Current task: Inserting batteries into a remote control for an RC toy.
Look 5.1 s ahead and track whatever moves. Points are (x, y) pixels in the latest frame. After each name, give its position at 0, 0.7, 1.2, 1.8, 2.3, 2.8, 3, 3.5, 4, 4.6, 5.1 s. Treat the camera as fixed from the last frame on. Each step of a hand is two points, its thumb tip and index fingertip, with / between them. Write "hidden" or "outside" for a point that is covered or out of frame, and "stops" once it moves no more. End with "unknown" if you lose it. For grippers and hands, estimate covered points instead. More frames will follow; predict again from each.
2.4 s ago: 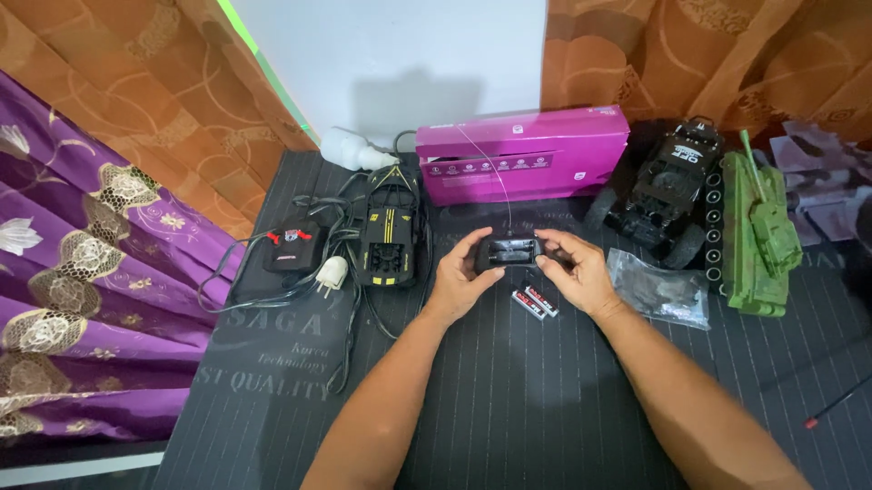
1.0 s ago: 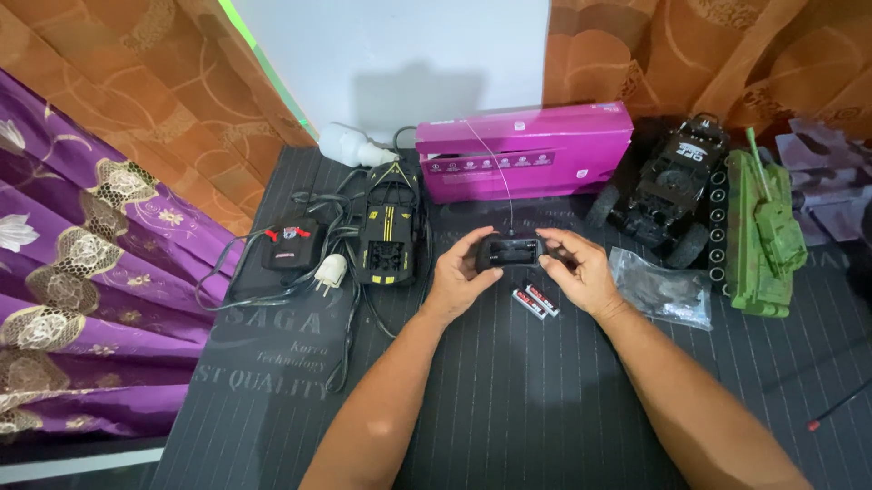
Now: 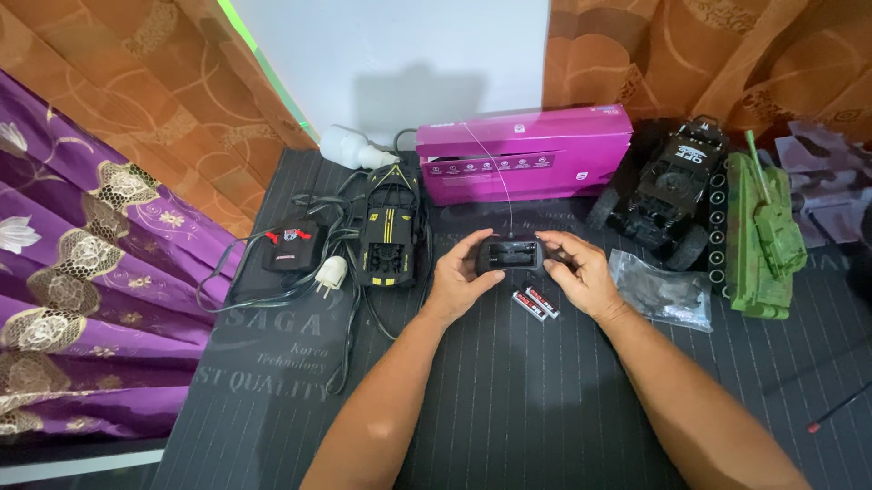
small black screwdriver: hidden hidden hidden hidden hidden (570, 232) (567, 240) (571, 242) (576, 239) (527, 256) (529, 269)
left hand: (502, 276)/(493, 232) (502, 274)/(494, 232) (501, 274)/(490, 232) (501, 273)/(491, 232) (503, 276)/(495, 233) (500, 274)/(490, 231) (492, 266)/(482, 225) (479, 258)/(481, 225) (472, 249)/(482, 224) (477, 251)/(487, 227) (478, 252)/(487, 228)
right hand: (550, 263)/(540, 236) (548, 261)/(539, 234) (565, 247)/(549, 228) (564, 246)/(546, 231) (561, 242)/(547, 233) (568, 235)/(563, 227) (569, 242)/(560, 236) (568, 244)/(559, 234) (575, 243)/(563, 230) (527, 260)/(529, 245) (516, 270)/(520, 255)

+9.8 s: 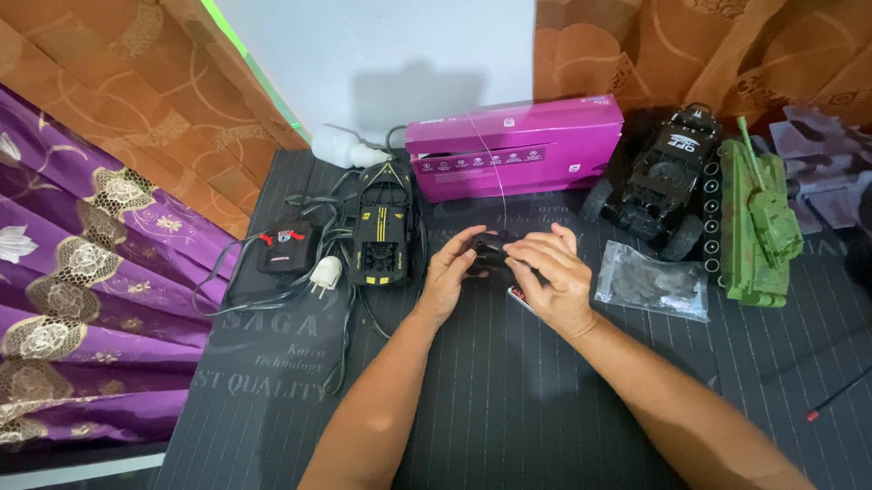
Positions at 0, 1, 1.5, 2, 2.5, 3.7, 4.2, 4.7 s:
small black screwdriver: (522, 261) (524, 261) (519, 270) (521, 264) (524, 265) (524, 268) (520, 267) (544, 248)
right hand: (510, 261)/(513, 253) (513, 261)/(515, 253) (508, 269)/(510, 262) (508, 264)/(512, 257) (513, 262)/(515, 255) (512, 269)/(514, 260) (510, 267)/(513, 258) (538, 250)/(540, 242)

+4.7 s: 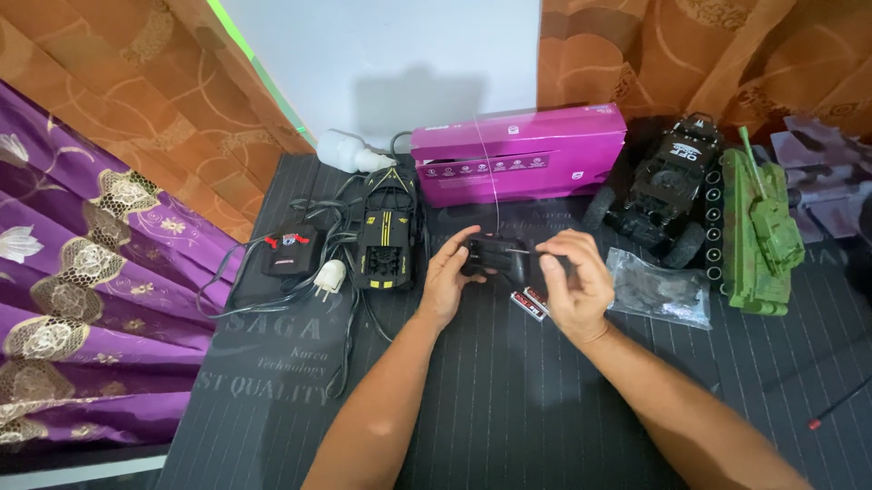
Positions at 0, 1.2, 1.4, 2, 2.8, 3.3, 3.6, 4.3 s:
black remote control with wire antenna: (497, 255) (499, 250) (488, 239) (489, 248) (497, 250) (500, 250) (496, 250) (494, 248)
small black screwdriver: (548, 255) (565, 252) (552, 263) (561, 255) (533, 251) (546, 242) (564, 233) hidden
left hand: (464, 248)/(479, 228) (471, 252)/(476, 226) (459, 245)/(461, 221) (458, 245)/(466, 225) (473, 254)/(478, 229) (471, 252)/(478, 228) (466, 249)/(472, 226) (465, 249)/(470, 226)
right hand: (541, 256)/(544, 248) (561, 244)/(558, 238) (540, 260)/(539, 251) (547, 256)/(541, 234) (522, 257)/(522, 240) (543, 247)/(543, 236) (563, 236)/(555, 230) (544, 309)/(532, 291)

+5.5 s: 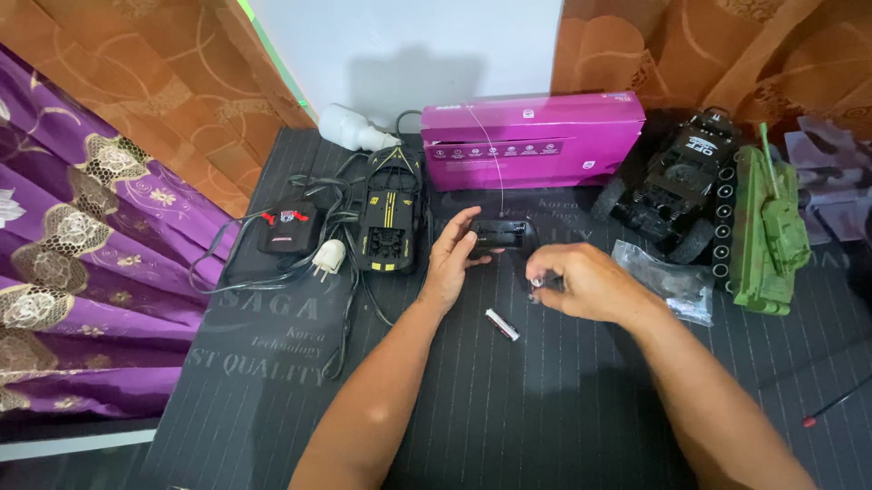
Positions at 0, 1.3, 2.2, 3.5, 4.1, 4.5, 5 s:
black remote control with wire antenna: (500, 234) (515, 251) (492, 254) (501, 257) (501, 256) (502, 257) (487, 243)
red and white AA battery: (544, 279) (551, 224) (534, 246) (512, 265) (511, 267) (510, 267) (496, 242)
left hand: (471, 235)/(477, 210) (490, 243)/(498, 220) (490, 241)/(489, 220) (497, 247)/(497, 222) (499, 250)/(499, 223) (497, 247)/(497, 224) (466, 231)/(465, 214)
right hand: (538, 295)/(534, 279) (566, 219)/(570, 205) (540, 243)/(545, 230) (524, 257)/(520, 249) (519, 260)/(521, 254) (515, 257)/(521, 241) (519, 266)/(527, 254)

